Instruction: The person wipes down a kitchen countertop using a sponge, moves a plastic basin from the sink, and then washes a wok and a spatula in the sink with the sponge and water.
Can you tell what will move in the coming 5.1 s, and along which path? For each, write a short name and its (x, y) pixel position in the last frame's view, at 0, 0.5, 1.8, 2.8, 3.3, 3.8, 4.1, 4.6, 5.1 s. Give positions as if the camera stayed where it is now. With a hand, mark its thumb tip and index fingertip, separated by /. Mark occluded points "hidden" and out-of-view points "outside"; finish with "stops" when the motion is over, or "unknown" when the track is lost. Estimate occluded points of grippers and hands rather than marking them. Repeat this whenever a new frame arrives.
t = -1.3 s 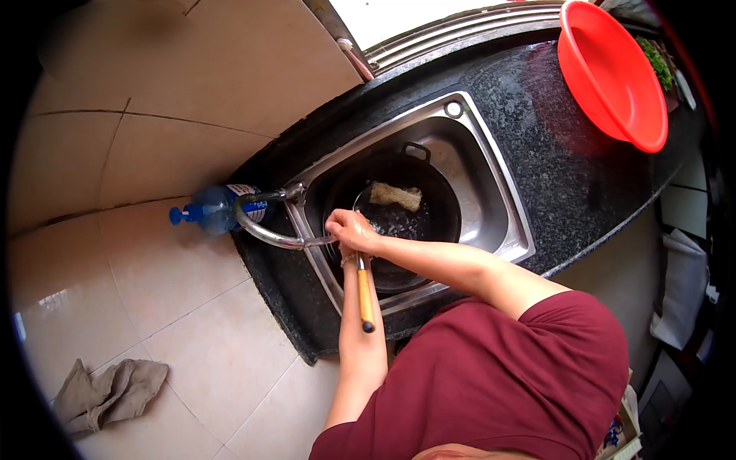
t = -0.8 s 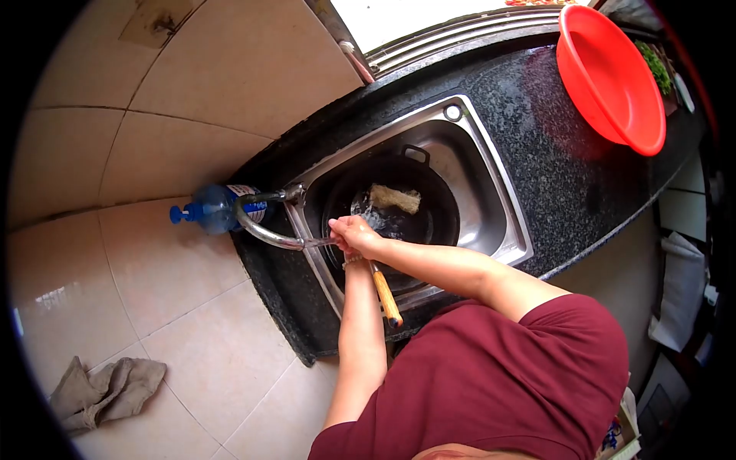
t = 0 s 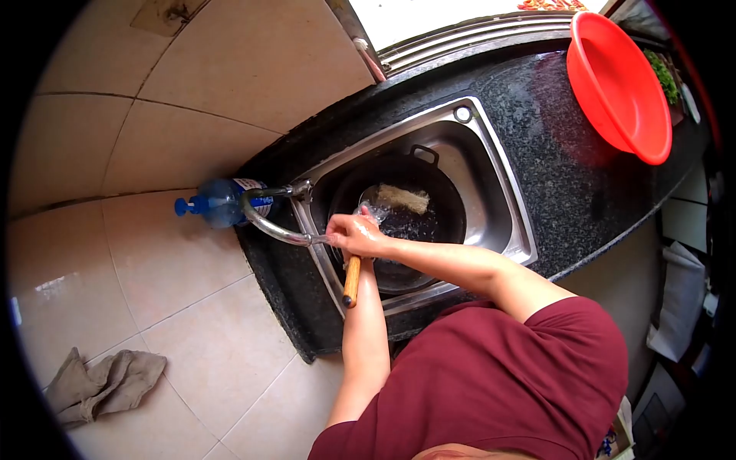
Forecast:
metal spatula with wooden handle: (358, 251) (367, 291) (348, 288) (355, 266) (357, 264) (340, 293) (334, 311) (337, 329) (336, 336)
black wok: (398, 221) (398, 221) (398, 223) (402, 221) (398, 224) (392, 241) (396, 248) (402, 265) (407, 266)
beige loofah sponge: (403, 199) (403, 199) (362, 201) (429, 187) (395, 232) (395, 248) (469, 169) (493, 208) (510, 189)
left hand: (356, 224)/(356, 221) (370, 280)/(365, 264) (348, 272)/(350, 269) (359, 255)/(361, 253) (360, 252)/(363, 249) (338, 278)/(341, 271) (329, 293)/(332, 287) (331, 309)/(332, 302) (325, 314)/(329, 309)
right hand: (329, 239)/(334, 239) (343, 229)/(341, 231) (360, 206)/(367, 195) (420, 210)/(416, 194) (408, 245)/(393, 233) (403, 251)/(386, 247) (444, 167)/(446, 145) (459, 189)/(458, 187) (450, 161)/(451, 173)

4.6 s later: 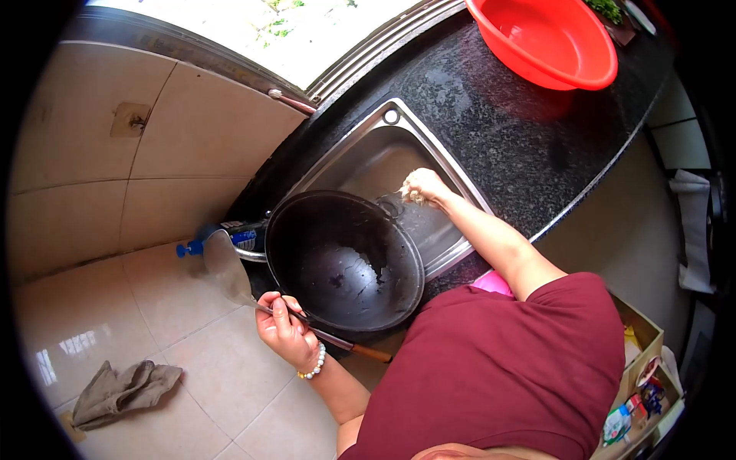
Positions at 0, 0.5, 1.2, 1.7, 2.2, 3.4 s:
metal spatula with wooden handle: (282, 315) (281, 320) (304, 283) (303, 284) (274, 322) (284, 357)
black wok: (344, 261) (351, 261) (348, 256) (343, 256) (343, 262) (360, 271)
beige loofah sponge: (413, 191) (397, 168) (409, 228) (407, 231) (426, 221) (501, 137)
left hand: (275, 299)/(274, 294) (271, 304)/(272, 299) (308, 270)/(309, 262) (307, 270)/(308, 260) (265, 305)/(265, 300) (270, 337)/(273, 331)
right hand: (405, 185)/(404, 183) (376, 162)/(383, 173) (399, 225)/(390, 221) (390, 231)/(379, 222) (406, 211)/(394, 205) (410, 214)/(412, 219)

